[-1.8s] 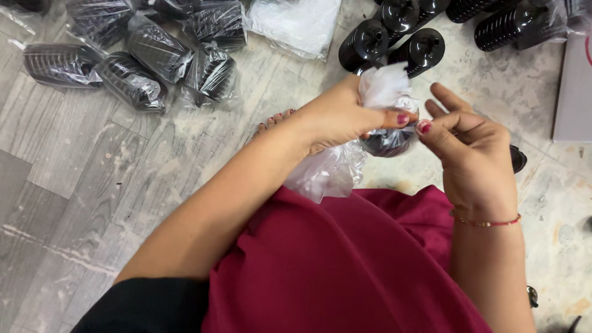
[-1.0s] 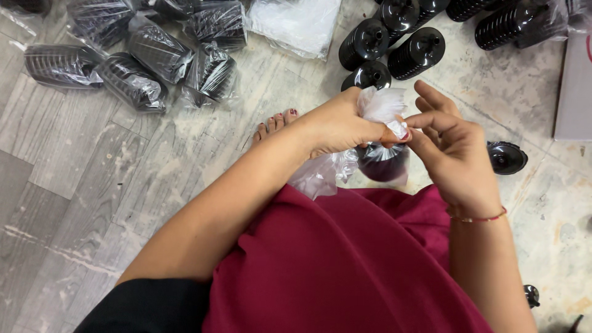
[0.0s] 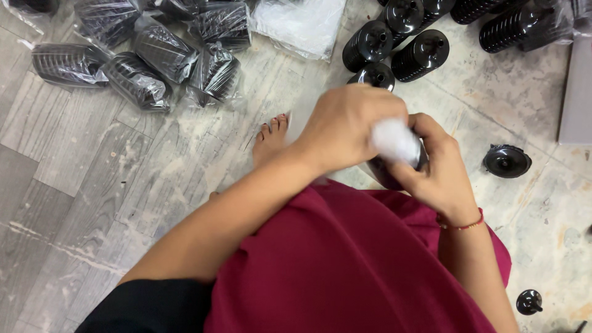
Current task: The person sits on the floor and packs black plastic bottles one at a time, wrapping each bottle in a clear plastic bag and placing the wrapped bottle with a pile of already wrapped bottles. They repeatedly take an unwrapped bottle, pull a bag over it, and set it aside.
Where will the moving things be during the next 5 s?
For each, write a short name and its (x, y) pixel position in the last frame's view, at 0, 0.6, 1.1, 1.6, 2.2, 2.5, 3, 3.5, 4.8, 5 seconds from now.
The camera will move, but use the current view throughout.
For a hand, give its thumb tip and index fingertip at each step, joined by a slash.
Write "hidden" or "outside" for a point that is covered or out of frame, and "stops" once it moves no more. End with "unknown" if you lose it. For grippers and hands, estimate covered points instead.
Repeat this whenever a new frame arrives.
black ribbed bottle in clear bag: (393, 168) (397, 159) (350, 72) outside hidden hidden hidden hidden hidden hidden
bunch of clear plastic bags: (393, 141) (312, 71) (288, 83) (270, 93) (367, 138) (356, 142) (365, 144) (365, 154) (376, 153) (380, 158)
black ribbed plastic bottle: (373, 78) (373, 78) (373, 78) (361, 97) hidden hidden hidden hidden hidden hidden
left hand: (389, 137)/(395, 124) (397, 121)/(403, 122) unknown
right hand: (394, 160)/(398, 132) (433, 124)/(422, 116) (440, 105)/(445, 90) (359, 111)/(371, 83) (416, 94)/(422, 91) (392, 104)/(406, 95) (438, 93)/(423, 95) (433, 97)/(421, 91) (446, 109)/(445, 118) (470, 107)/(447, 106)

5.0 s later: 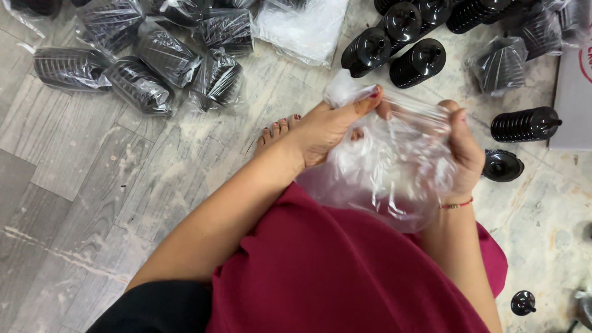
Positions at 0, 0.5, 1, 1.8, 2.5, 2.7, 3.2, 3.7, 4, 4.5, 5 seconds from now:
bunch of clear plastic bags: (379, 162) (335, 167) (327, 154) (310, 125) (279, 72) (320, 140) (303, 129) (345, 151) (351, 156) (355, 165) (356, 166)
black ribbed plastic bottle: hidden (356, 115) (359, 125) (374, 158) (389, 117) (394, 125) (380, 160) (410, 116) (403, 112) (418, 123) (351, 99)
left hand: (375, 94)/(381, 111) (332, 143)/(326, 125) (327, 107)/(328, 96) (386, 110)/(390, 100) (370, 93)/(383, 79) (394, 103)/(396, 82) (378, 85)/(381, 75) (419, 96)/(407, 92) (406, 89)/(410, 84) (419, 118)/(418, 100) (409, 115)/(398, 100)
right hand: (466, 114)/(443, 112) (376, 149)/(386, 150) (378, 105)/(374, 105) (435, 140)/(422, 139) (419, 120)/(429, 104) (429, 109)/(435, 104) (450, 130)/(438, 121) (427, 95)/(436, 100) (431, 99)/(434, 98) (428, 102)/(433, 100) (435, 110)/(430, 93)

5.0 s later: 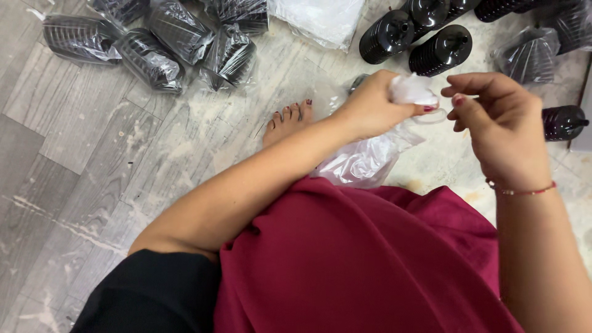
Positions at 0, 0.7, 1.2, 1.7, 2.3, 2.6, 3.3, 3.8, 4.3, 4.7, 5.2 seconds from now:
bunch of clear plastic bags: (365, 157) (349, 158) (366, 150) (380, 153) (377, 162) (377, 158) (374, 162) (369, 166) (354, 57) (329, 53) (378, 159)
black ribbed plastic bottle: (365, 88) (399, 112) (405, 115) (438, 101) (445, 126) (445, 125) (440, 117) (435, 136) (438, 133) (441, 131) (444, 128)
left hand: (425, 107)/(414, 91) (403, 109)/(412, 96) (418, 63)/(412, 39) (440, 84)/(454, 71) (455, 109)/(460, 90) (451, 111)/(461, 99) (447, 100)/(454, 92) (449, 119)/(453, 106) (457, 115)/(460, 110) (445, 111)/(450, 107) (462, 100)/(455, 96)
right hand: (453, 103)/(449, 85) (439, 131)/(432, 123) (460, 96)/(458, 93) (480, 87)/(477, 84) (487, 92)/(478, 79) (464, 107)/(461, 98) (469, 116)/(475, 109) (441, 132)/(446, 121) (479, 112)/(458, 111) (491, 106)/(486, 102) (468, 103)/(472, 100)

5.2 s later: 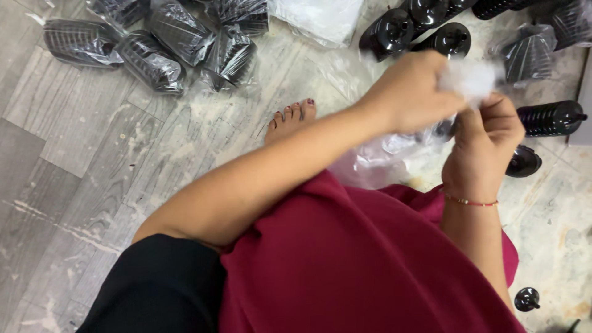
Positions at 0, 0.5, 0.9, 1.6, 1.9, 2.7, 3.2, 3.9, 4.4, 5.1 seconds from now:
bunch of clear plastic bags: (379, 157) (372, 162) (377, 165) (366, 166) (365, 165) (364, 166) (326, 60) (327, 52) (318, 80) (307, 114)
black ribbed plastic bottle: (444, 125) (436, 132) (441, 143) (430, 152) (425, 154) (421, 151) (418, 156) (448, 123) hidden hidden
round black plastic lid: (524, 162) (524, 162) (524, 162) (524, 162) (524, 162) (524, 162) (524, 162) (524, 162) (524, 162) (495, 154)
left hand: (462, 97)/(455, 93) (448, 113)/(451, 94) (458, 134)/(448, 117) (451, 131)/(447, 99) (444, 134)/(448, 126) (424, 132)/(432, 125) (428, 115)/(430, 115) (417, 119)/(426, 110) unknown
right hand: (467, 100)/(471, 97) (463, 116)/(466, 113) (479, 123)/(480, 118) (450, 132)/(453, 124) (447, 128)/(446, 116) (437, 148)/(443, 140) (409, 145)/(435, 114) (488, 117)/(486, 114) (525, 160)/(545, 150) (480, 171)/(481, 161)

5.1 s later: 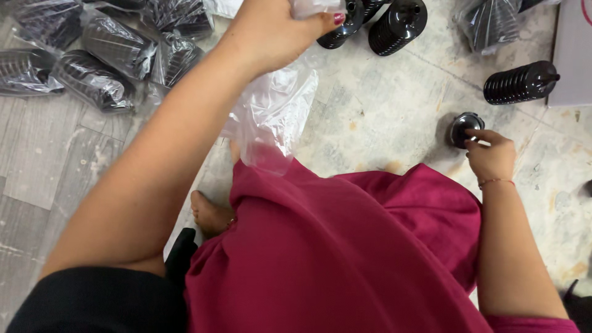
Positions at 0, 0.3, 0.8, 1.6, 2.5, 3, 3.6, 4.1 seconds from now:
bunch of clear plastic bags: (276, 111) (269, 114) (280, 142) (282, 135) (360, 112) (376, 131) (366, 132) (410, 126)
black ribbed plastic bottle: (340, 28) (340, 28) (340, 28) (349, 47) hidden hidden hidden hidden
round black plastic lid: (466, 130) (488, 163) (397, 121) hidden hidden hidden hidden hidden
left hand: (337, 21)/(321, 5) (327, 25)/(312, 6) (343, 168)/(336, 152) (346, 148)/(341, 139) (357, 45)/(369, 13) (382, 76)/(391, 48) unknown
right hand: (468, 142)/(468, 132) (505, 170)/(502, 162) (436, 117)/(427, 100) (353, 68)/(349, 33) (364, 138)/(351, 140) (434, 87)/(440, 82) (447, 92)/(445, 92) (472, 86)/(447, 68)

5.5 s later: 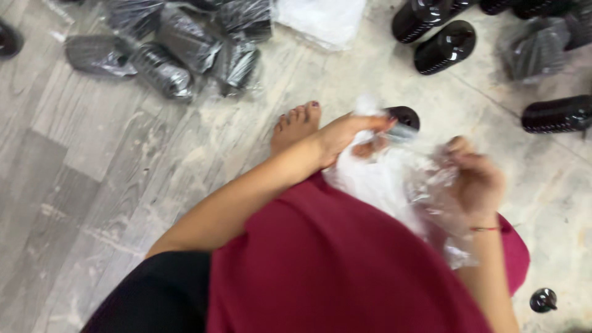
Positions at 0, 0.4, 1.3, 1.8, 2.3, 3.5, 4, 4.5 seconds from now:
bunch of clear plastic bags: (388, 180) (378, 169) (334, 144) (408, 116) (406, 114) (363, 164) (348, 170) (344, 171)
black ribbed plastic bottle: (400, 123) (400, 123) (369, 163) (426, 110) (405, 132) (398, 167) (390, 157) (396, 164)
left hand: (386, 125)/(385, 137) (368, 134)/(363, 122) (402, 102)/(395, 112) (400, 94)/(410, 89) (398, 127)/(398, 110) (402, 124)/(410, 142) (396, 146)/(408, 140) (397, 156)/(398, 147)
right hand: (460, 154)/(457, 154) (416, 146)/(423, 149) (418, 132)/(403, 144) (447, 118)/(457, 120) (443, 140)/(448, 135) (424, 147)/(422, 147) (413, 154)/(412, 149) (421, 153)/(421, 137)

